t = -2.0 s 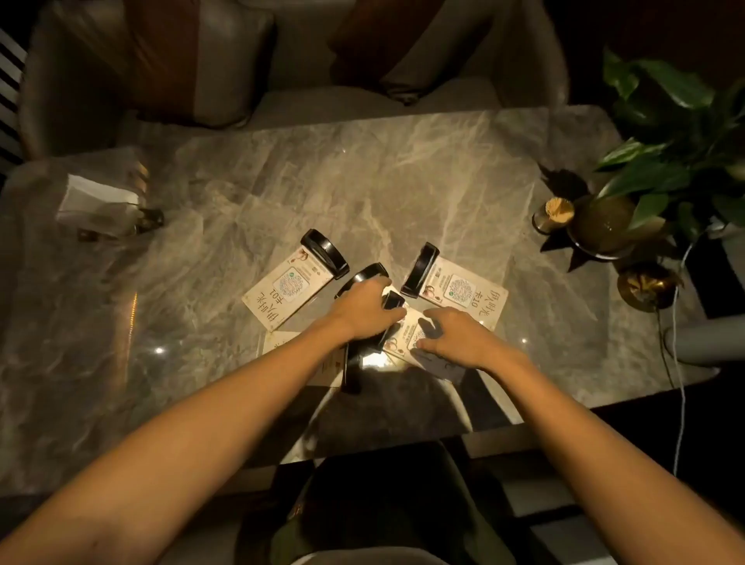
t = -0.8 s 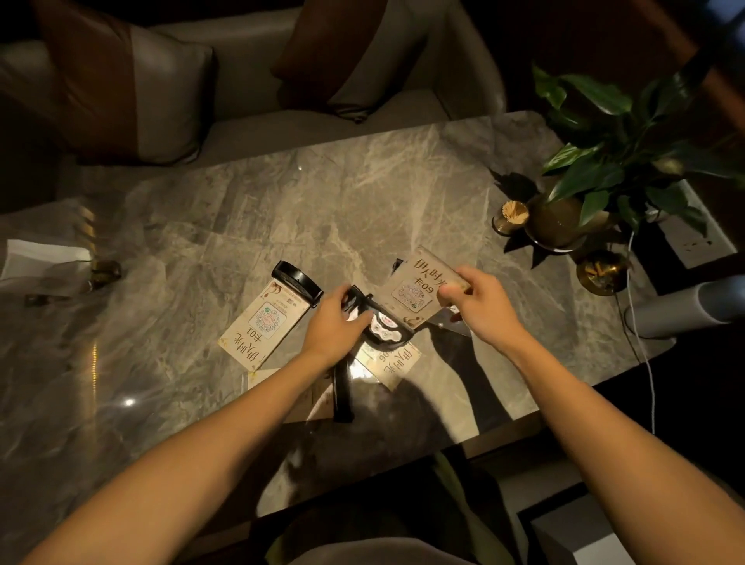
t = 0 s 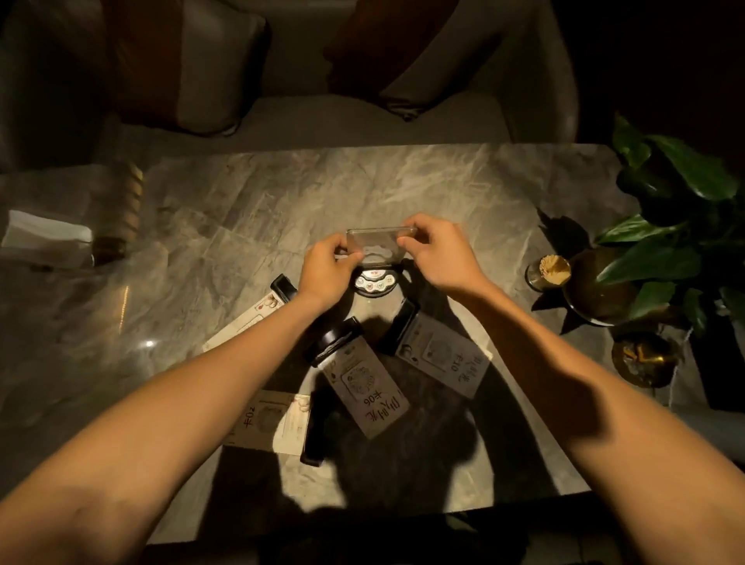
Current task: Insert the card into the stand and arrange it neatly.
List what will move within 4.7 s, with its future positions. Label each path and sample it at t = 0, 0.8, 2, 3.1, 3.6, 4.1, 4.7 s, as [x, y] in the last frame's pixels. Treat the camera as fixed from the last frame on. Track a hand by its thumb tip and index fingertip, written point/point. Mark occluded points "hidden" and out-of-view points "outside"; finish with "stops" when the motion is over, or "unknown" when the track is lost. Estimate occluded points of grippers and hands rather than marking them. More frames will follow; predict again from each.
card stand 10 with black base: [438, 351] [447, 355] [438, 313] [440, 303] stops
card stand 06 with black base: [361, 380] [361, 380] [361, 380] [372, 344] [347, 331] [331, 333] [331, 333]
card stand 02 with black base: [275, 423] [275, 423] [275, 423] [275, 423] [275, 423] [275, 423] [292, 431]
left hand: [360, 255]/[358, 255] [428, 329]/[410, 326] [401, 373]/[401, 356] [370, 331]/[374, 322] [329, 322]/[327, 317] [244, 401]/[234, 391] [240, 445]/[238, 434]
right hand: [404, 238]/[400, 239] [466, 366]/[476, 355] [460, 305]/[461, 284] [410, 358]/[408, 351] [375, 325]/[374, 325] [304, 383]/[301, 388] [296, 430]/[298, 408]

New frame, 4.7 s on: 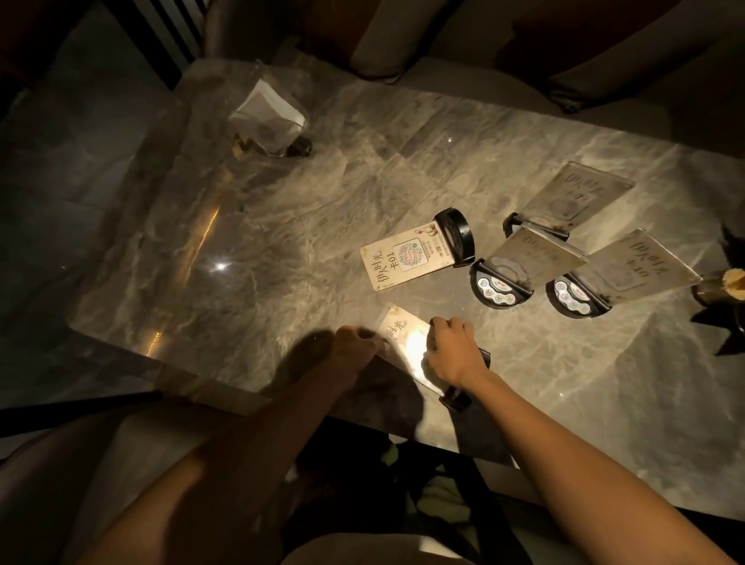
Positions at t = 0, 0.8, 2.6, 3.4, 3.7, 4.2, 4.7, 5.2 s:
card stand 02 with black base: [421, 352] [454, 293] [454, 313] stops
card stand 01 with black base: [416, 250] [416, 250] [395, 250] [410, 202] [424, 208] [441, 198] stops
left hand: [380, 345]/[374, 337] [431, 273]/[433, 264] [367, 280]/[360, 245] [409, 188]/[408, 177] [423, 190]/[426, 178] [478, 153]/[473, 147] [649, 205]/[648, 187] [623, 257]/[628, 245]
right hand: [432, 350]/[434, 333] [481, 292]/[481, 294] [378, 255]/[378, 231] [434, 201]/[433, 200] [450, 212]/[448, 212] [508, 171]/[495, 158] [684, 234]/[712, 206] [676, 277]/[677, 272]

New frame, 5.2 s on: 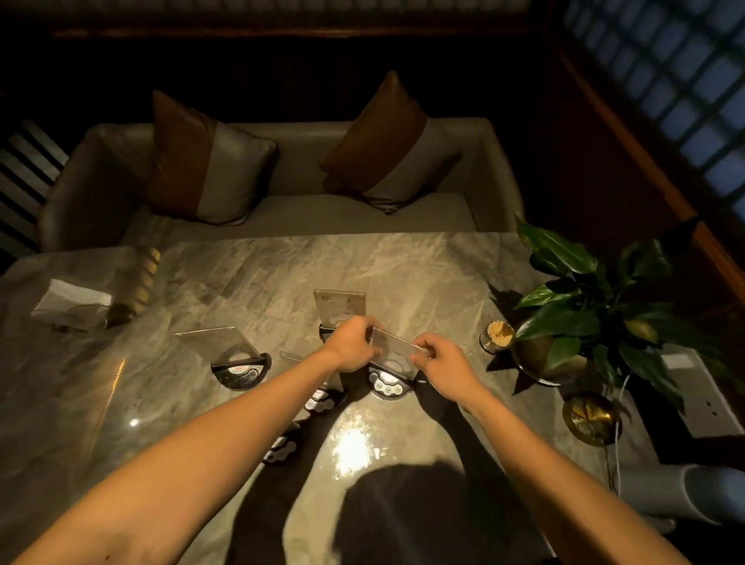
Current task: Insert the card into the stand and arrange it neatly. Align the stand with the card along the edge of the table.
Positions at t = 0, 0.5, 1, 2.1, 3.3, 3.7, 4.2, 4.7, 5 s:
card stand 09 with black base: [339, 312] [339, 312] [339, 312] [339, 312] [339, 312] [346, 317] [369, 293] [454, 219] [479, 218]
card stand 10 with black base: [393, 362] [424, 317] [495, 212] [534, 219] stops
left hand: [378, 351]/[381, 340] [411, 287]/[414, 279] [486, 182]/[486, 181] [526, 207]/[527, 200] [397, 214]/[389, 215] [332, 306]/[331, 284] [350, 272]/[350, 271] [440, 197]/[440, 197] [464, 204]/[461, 204]
right hand: [418, 357]/[414, 354] [454, 288]/[457, 291] [534, 181]/[527, 179] [562, 203]/[558, 205] [424, 218]/[430, 194] [361, 313]/[360, 290] [395, 260]/[390, 264] [480, 190]/[480, 196] [505, 194]/[506, 199]

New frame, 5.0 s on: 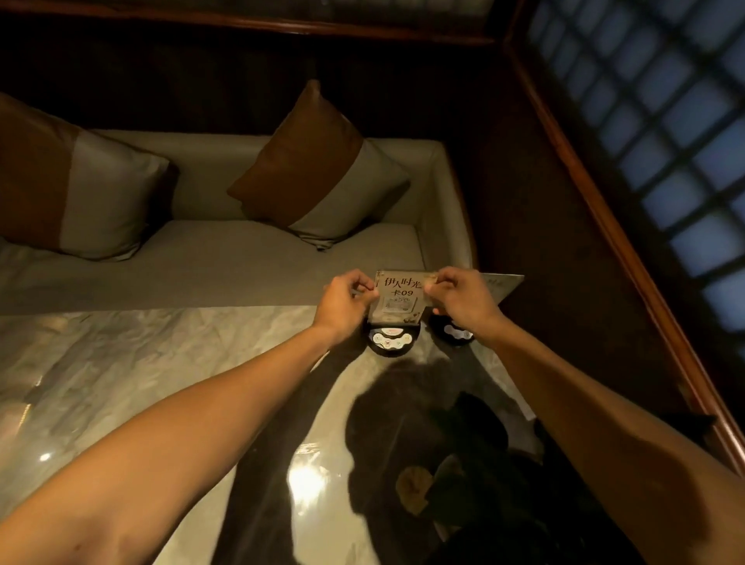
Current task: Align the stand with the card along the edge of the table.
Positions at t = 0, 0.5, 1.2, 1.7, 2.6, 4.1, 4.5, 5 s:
card stand 06 with black base: outside outside outside outside [184, 489] [330, 312] [336, 306] [336, 306]
left hand: [374, 291]/[371, 291] [382, 296]/[380, 293] [253, 358]/[256, 337] outside/[42, 521] [110, 487]/[106, 484] [203, 321]/[209, 304] outside outside
right hand: [430, 283]/[430, 291] [439, 287]/[434, 289] [329, 322]/[348, 298] outside/[124, 489] [189, 476]/[187, 478] [297, 324]/[325, 302] outside/[27, 403] outside

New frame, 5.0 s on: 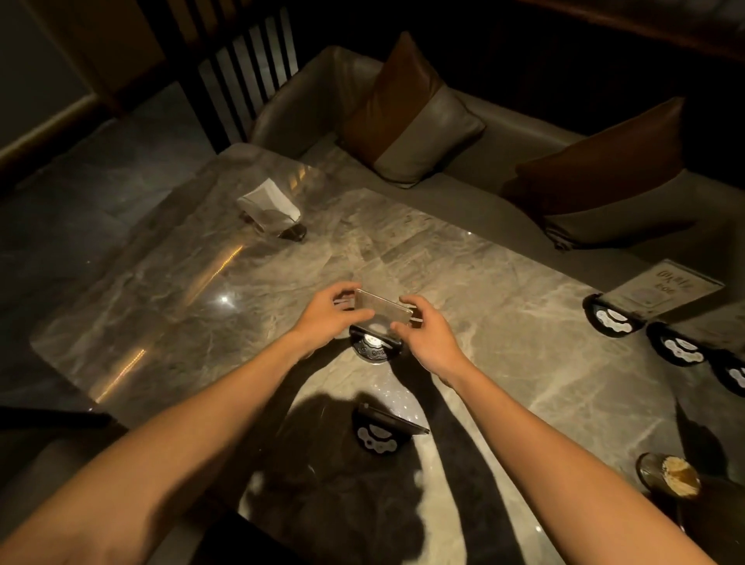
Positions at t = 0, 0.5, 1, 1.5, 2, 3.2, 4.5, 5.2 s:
card stand 02 with black base: [385, 426] [385, 426] [385, 426] [385, 426] [385, 426] [402, 408] [506, 253] [518, 241]
card stand 01 with black base: [380, 324] [444, 299] [553, 272] [573, 268] stops
left hand: [372, 315]/[366, 293] [432, 282]/[433, 278] [543, 257]/[545, 253] [563, 249]/[562, 247] [516, 280]/[517, 273] [391, 391]/[393, 386] [499, 248]/[489, 232] [567, 248]/[557, 218]
right hand: [393, 325]/[396, 305] [469, 289]/[465, 283] [580, 268]/[578, 269] [607, 255]/[601, 257] [551, 316]/[561, 304] [430, 402]/[422, 400] [522, 264]/[527, 249] [631, 286]/[630, 273]

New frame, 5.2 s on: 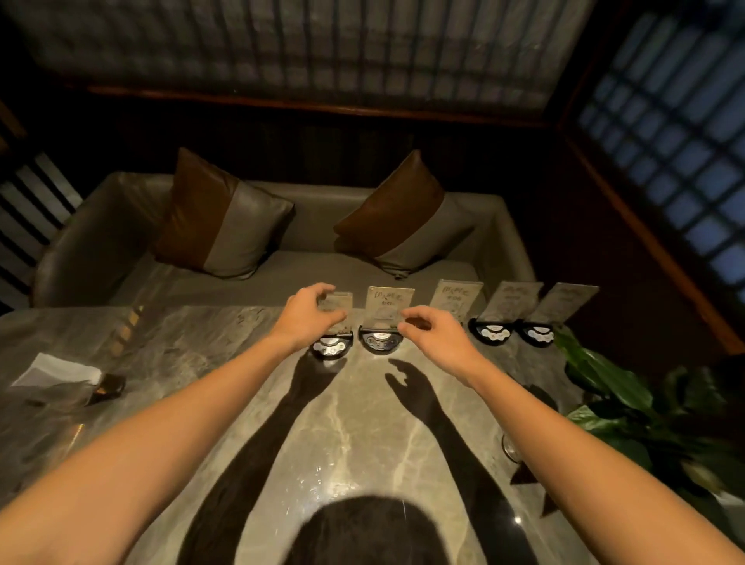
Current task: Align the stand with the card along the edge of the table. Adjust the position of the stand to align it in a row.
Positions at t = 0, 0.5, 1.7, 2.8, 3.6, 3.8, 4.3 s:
card stand 09 with black base: [503, 311] [503, 311] [528, 303] stops
card stand 10 with black base: [555, 311] [555, 311] [568, 308] [577, 304] [584, 298] stops
card stand 06 with black base: [452, 306] [452, 306] [452, 306] [452, 306] [451, 309] [453, 309] [472, 298]
left hand: [350, 313]/[337, 289] [509, 306]/[488, 271] [537, 281]/[540, 279] [536, 282]/[536, 279] [463, 301]/[462, 283] [441, 295]/[442, 286] [463, 283]/[461, 279]
right hand: [403, 327]/[404, 313] [545, 289]/[546, 257] [590, 297]/[581, 291] [590, 293]/[579, 291] [517, 272]/[510, 257] [477, 292]/[473, 289] [494, 278]/[490, 281]

